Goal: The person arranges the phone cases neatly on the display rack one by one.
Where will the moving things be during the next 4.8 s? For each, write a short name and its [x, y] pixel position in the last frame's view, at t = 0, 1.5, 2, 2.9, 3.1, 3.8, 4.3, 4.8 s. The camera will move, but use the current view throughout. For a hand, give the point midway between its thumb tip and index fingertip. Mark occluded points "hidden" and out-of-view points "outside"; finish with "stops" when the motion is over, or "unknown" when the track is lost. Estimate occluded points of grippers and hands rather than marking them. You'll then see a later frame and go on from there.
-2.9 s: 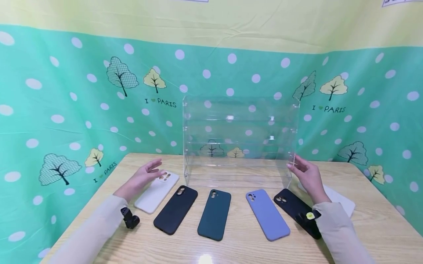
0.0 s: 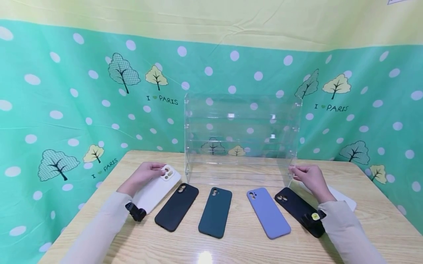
cream phone case: [157, 189] [169, 142] [188, 117] [244, 86] [252, 77] [265, 66] [264, 78] [266, 92]
left hand: [162, 170] [164, 117] [180, 91] [236, 59] [243, 52] [253, 44] [254, 55] [258, 68]

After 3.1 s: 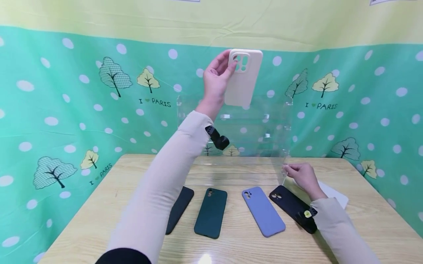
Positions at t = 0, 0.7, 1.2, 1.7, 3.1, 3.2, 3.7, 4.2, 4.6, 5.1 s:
cream phone case: [243, 78] [254, 67] [255, 78] [257, 92] stops
black phone case: [178, 208] [178, 208] [178, 208] [178, 208] [178, 208] [178, 208] [178, 208] [178, 208] [178, 208] [168, 208]
left hand: [232, 54] [242, 46] [244, 57] [248, 69] [199, 107] [195, 120] [170, 174] [172, 190] [174, 193] [176, 196]

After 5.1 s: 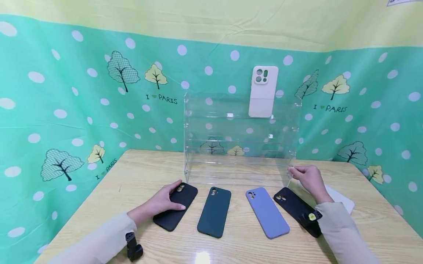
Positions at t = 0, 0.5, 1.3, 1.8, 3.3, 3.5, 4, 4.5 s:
black phone case: [176, 207] [176, 207] [174, 209] [170, 209] [199, 150] [201, 135] [205, 103] [209, 81]
left hand: [180, 194] [180, 195] [177, 190] [172, 183] [190, 125] [192, 111] [192, 78] [196, 53]

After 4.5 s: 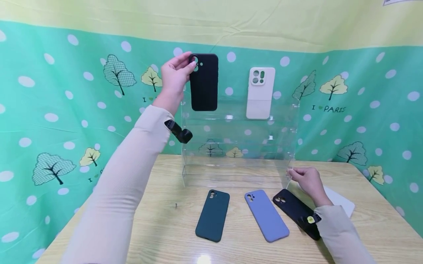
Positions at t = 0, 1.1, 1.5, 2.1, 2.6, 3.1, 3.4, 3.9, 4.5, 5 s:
black phone case: [204, 82] [210, 81] [210, 93] stops
left hand: [191, 54] [198, 54] [198, 68] [193, 72] [183, 87] [191, 130] [198, 154] [208, 184] [211, 197] [215, 200]

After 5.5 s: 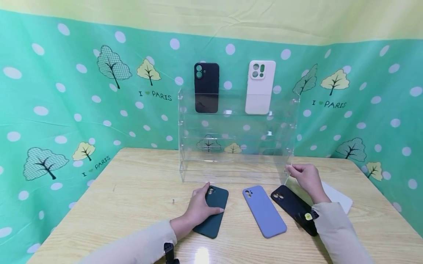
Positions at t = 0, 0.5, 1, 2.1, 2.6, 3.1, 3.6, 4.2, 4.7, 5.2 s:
dark green phone case: [211, 211] [210, 212] [209, 210] [198, 157] [200, 117] [204, 88] [208, 93] [210, 96] [210, 109] [207, 115]
left hand: [213, 197] [215, 198] [209, 187] [197, 135] [194, 92] [193, 63] [198, 71] [199, 75] [196, 89] [194, 97]

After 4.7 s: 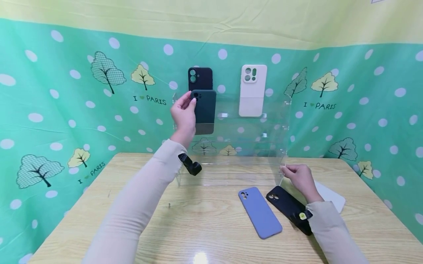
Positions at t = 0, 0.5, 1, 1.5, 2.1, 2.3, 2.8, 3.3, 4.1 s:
left hand: [190, 93] [188, 100] [189, 101] [189, 101] [189, 101] [190, 102] [188, 102] [187, 103] [172, 125]

